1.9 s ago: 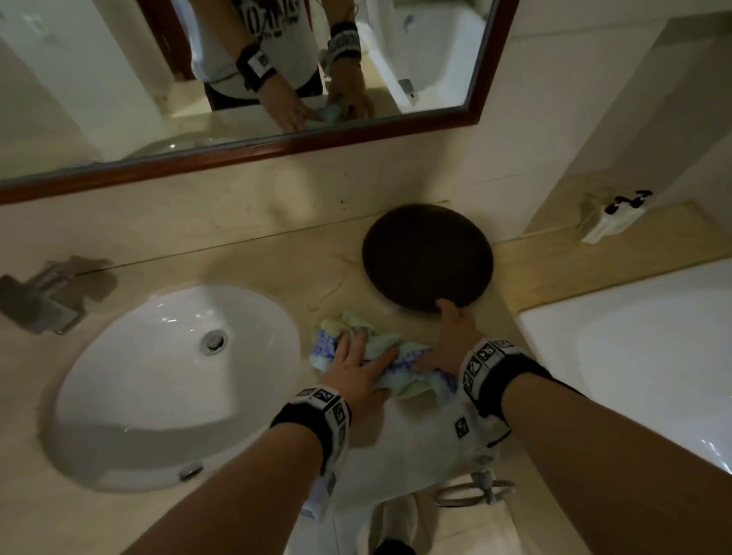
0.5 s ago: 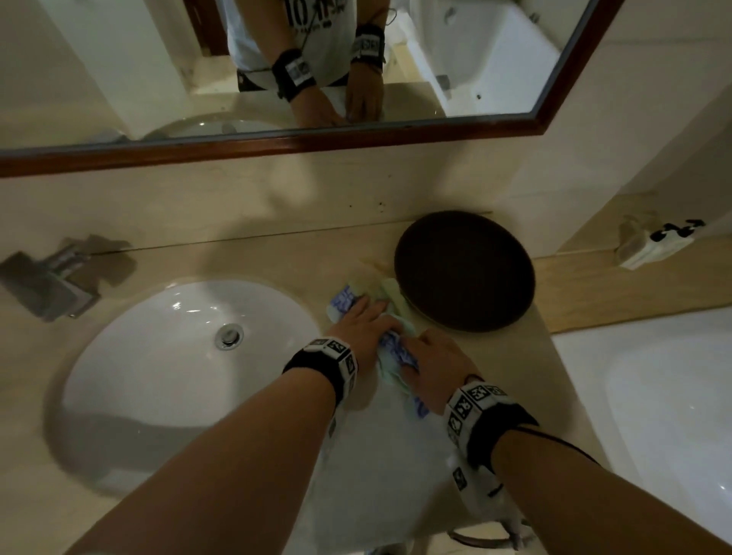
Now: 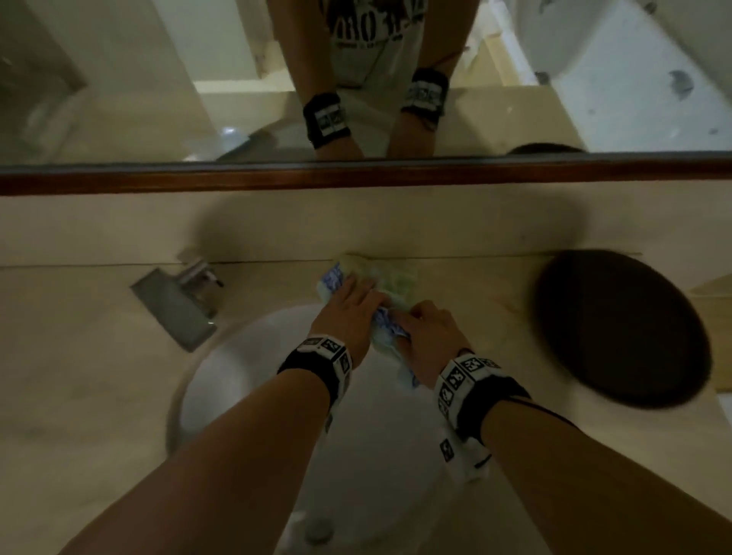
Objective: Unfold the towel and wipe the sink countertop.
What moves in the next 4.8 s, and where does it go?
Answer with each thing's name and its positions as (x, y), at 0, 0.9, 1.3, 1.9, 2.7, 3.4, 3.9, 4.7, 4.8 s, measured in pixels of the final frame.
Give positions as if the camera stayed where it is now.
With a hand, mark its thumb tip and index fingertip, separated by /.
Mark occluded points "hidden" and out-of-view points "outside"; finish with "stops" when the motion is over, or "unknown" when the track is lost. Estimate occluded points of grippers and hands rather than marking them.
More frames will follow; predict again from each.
light green towel with blue stripe: (377, 307) (260, 301) (265, 391) (176, 395) outside (425, 347) (272, 314) (193, 476) (213, 512)
left hand: (360, 324)/(383, 291) (259, 344)/(257, 321) (231, 393)/(246, 364) (147, 401)/(150, 383) outside (412, 357)/(414, 361) (275, 330)/(285, 329) (187, 479)/(206, 479) (192, 475)/(215, 480)
right hand: (397, 332)/(389, 319) (286, 330)/(271, 322) (276, 399)/(279, 365) (189, 360)/(200, 358) (324, 524)/(327, 511) (444, 369)/(447, 345) (288, 346)/(290, 309) (219, 484)/(222, 492) (239, 486)/(241, 493)

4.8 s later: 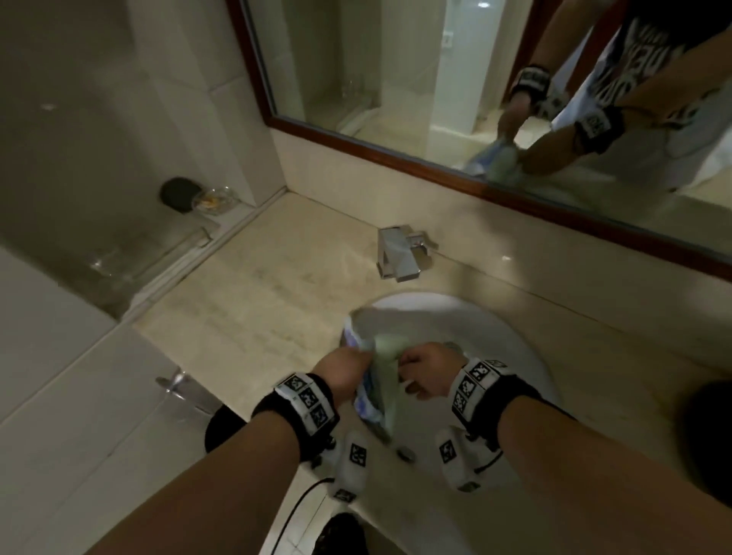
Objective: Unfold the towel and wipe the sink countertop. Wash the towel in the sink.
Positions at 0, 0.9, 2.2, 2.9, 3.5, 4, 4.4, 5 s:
light green towel with blue stripe: (377, 375) (377, 298) (417, 419) (408, 360) (409, 354) (389, 329) stops
left hand: (379, 345)/(384, 360) (433, 230)/(486, 204) (362, 337)/(383, 331) (371, 347)/(356, 349) (377, 346)/(376, 347) (368, 289)/(373, 291) (363, 296)/(369, 298) (389, 297)/(393, 302)
right hand: (400, 371)/(396, 377) (495, 211)/(518, 213) (528, 409)/(548, 401) (478, 417)/(479, 406) (472, 400)/(474, 398) (416, 243)/(413, 240) (434, 248)/(424, 249) (421, 286)/(417, 291)

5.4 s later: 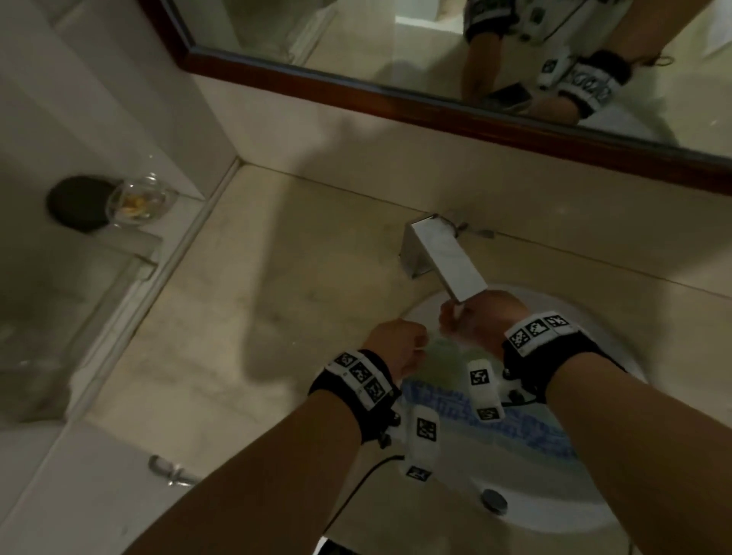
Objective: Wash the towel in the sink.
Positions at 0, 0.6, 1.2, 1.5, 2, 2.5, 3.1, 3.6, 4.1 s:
light green towel with blue stripe: (463, 395) (451, 390) (501, 386) (502, 381) (504, 386) (497, 395) (482, 381) (473, 379) (470, 381)
left hand: (424, 335)/(428, 340) (430, 343)/(430, 350) (448, 345)/(439, 344) (460, 345)/(457, 354) (455, 351)/(463, 349) (461, 320)/(445, 323) (451, 340)/(454, 332) (461, 323)/(447, 324) (445, 292)/(438, 312)
right hand: (463, 310)/(456, 303) (446, 358)/(450, 360) (466, 318)/(464, 316) (479, 324)/(477, 318) (473, 321)/(461, 307) (478, 371)/(469, 345) (481, 339)/(475, 346) (475, 342)/(473, 329) (493, 375)/(505, 377)

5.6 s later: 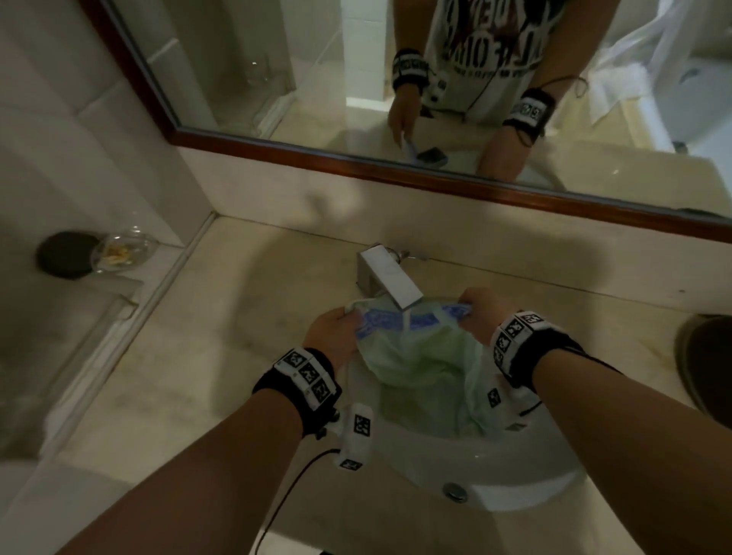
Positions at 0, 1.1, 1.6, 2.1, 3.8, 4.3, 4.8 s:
light green towel with blue stripe: (423, 368) (416, 375) (388, 376) (392, 373) (460, 363) (503, 369) (655, 315)
left hand: (360, 312)/(367, 322) (322, 335)/(341, 339) (293, 340)/(312, 341) (289, 332)/(314, 349) (386, 312)/(384, 321) (386, 259)/(367, 250) outside
right hand: (460, 315)/(464, 313) (430, 285)/(421, 299) (409, 320)/(415, 320) (410, 283)/(408, 287) (569, 282)/(549, 293) (687, 252)/(658, 241) outside

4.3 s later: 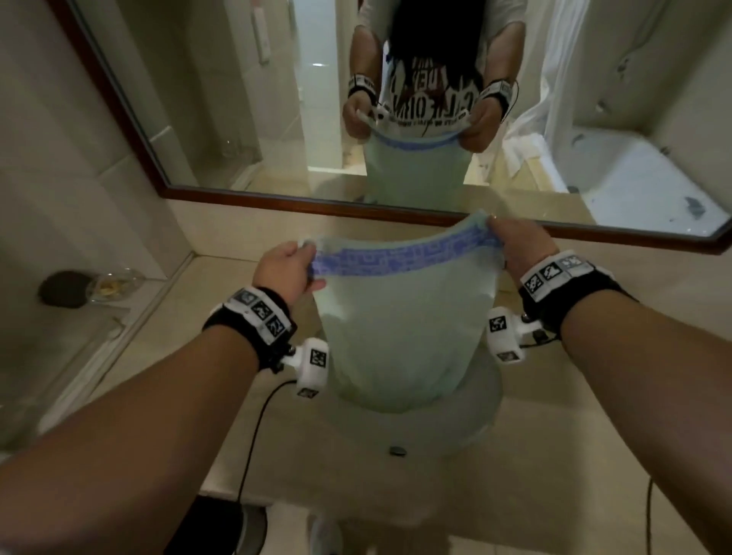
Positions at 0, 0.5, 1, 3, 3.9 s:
light green towel with blue stripe: (400, 318) (426, 238) (400, 328) (398, 385) (381, 367)
left hand: (312, 245)/(303, 246) (282, 78)/(299, 90) (319, 295)/(320, 301) (363, 356)/(361, 365) (348, 326)/(351, 320)
right hand: (493, 230)/(485, 228) (586, 49)/(557, 68) (489, 258)/(485, 269) (422, 361)/(425, 363) (364, 323)/(353, 308)

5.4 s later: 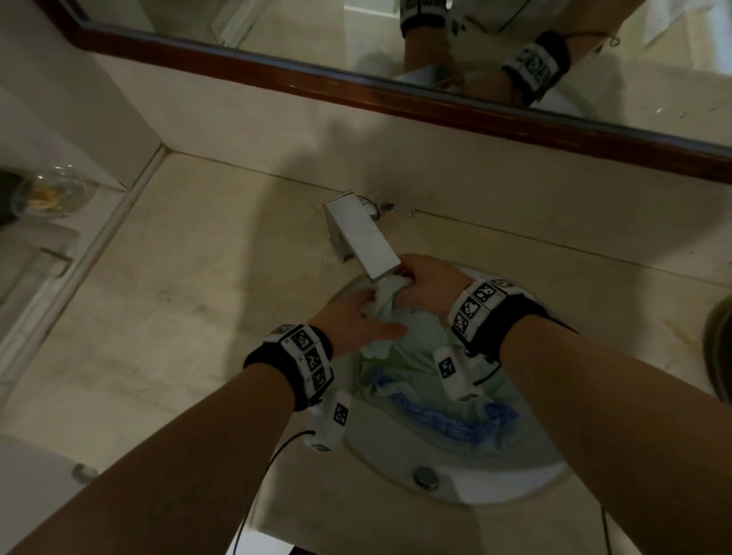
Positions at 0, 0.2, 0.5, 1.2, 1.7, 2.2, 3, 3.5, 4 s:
light green towel with blue stripe: (417, 366) (421, 368) (418, 366) (408, 343) (399, 343) (426, 338) (452, 346) (438, 377) (425, 360)
left hand: (412, 323)/(395, 305) (401, 310)/(387, 313) (380, 295)/(381, 303) (342, 279)/(353, 283) (341, 284)/(352, 291) (373, 288)/(380, 290) (397, 297)/(402, 295) (387, 353)/(378, 352) (417, 380)/(413, 384)
right hand: (390, 299)/(390, 283) (392, 304)/(393, 283) (403, 332)/(403, 316) (409, 258)/(410, 253) (407, 245)/(424, 266) (461, 241)/(464, 250) (519, 226)/(521, 229) (466, 345)/(473, 347) (440, 371)/(450, 380)

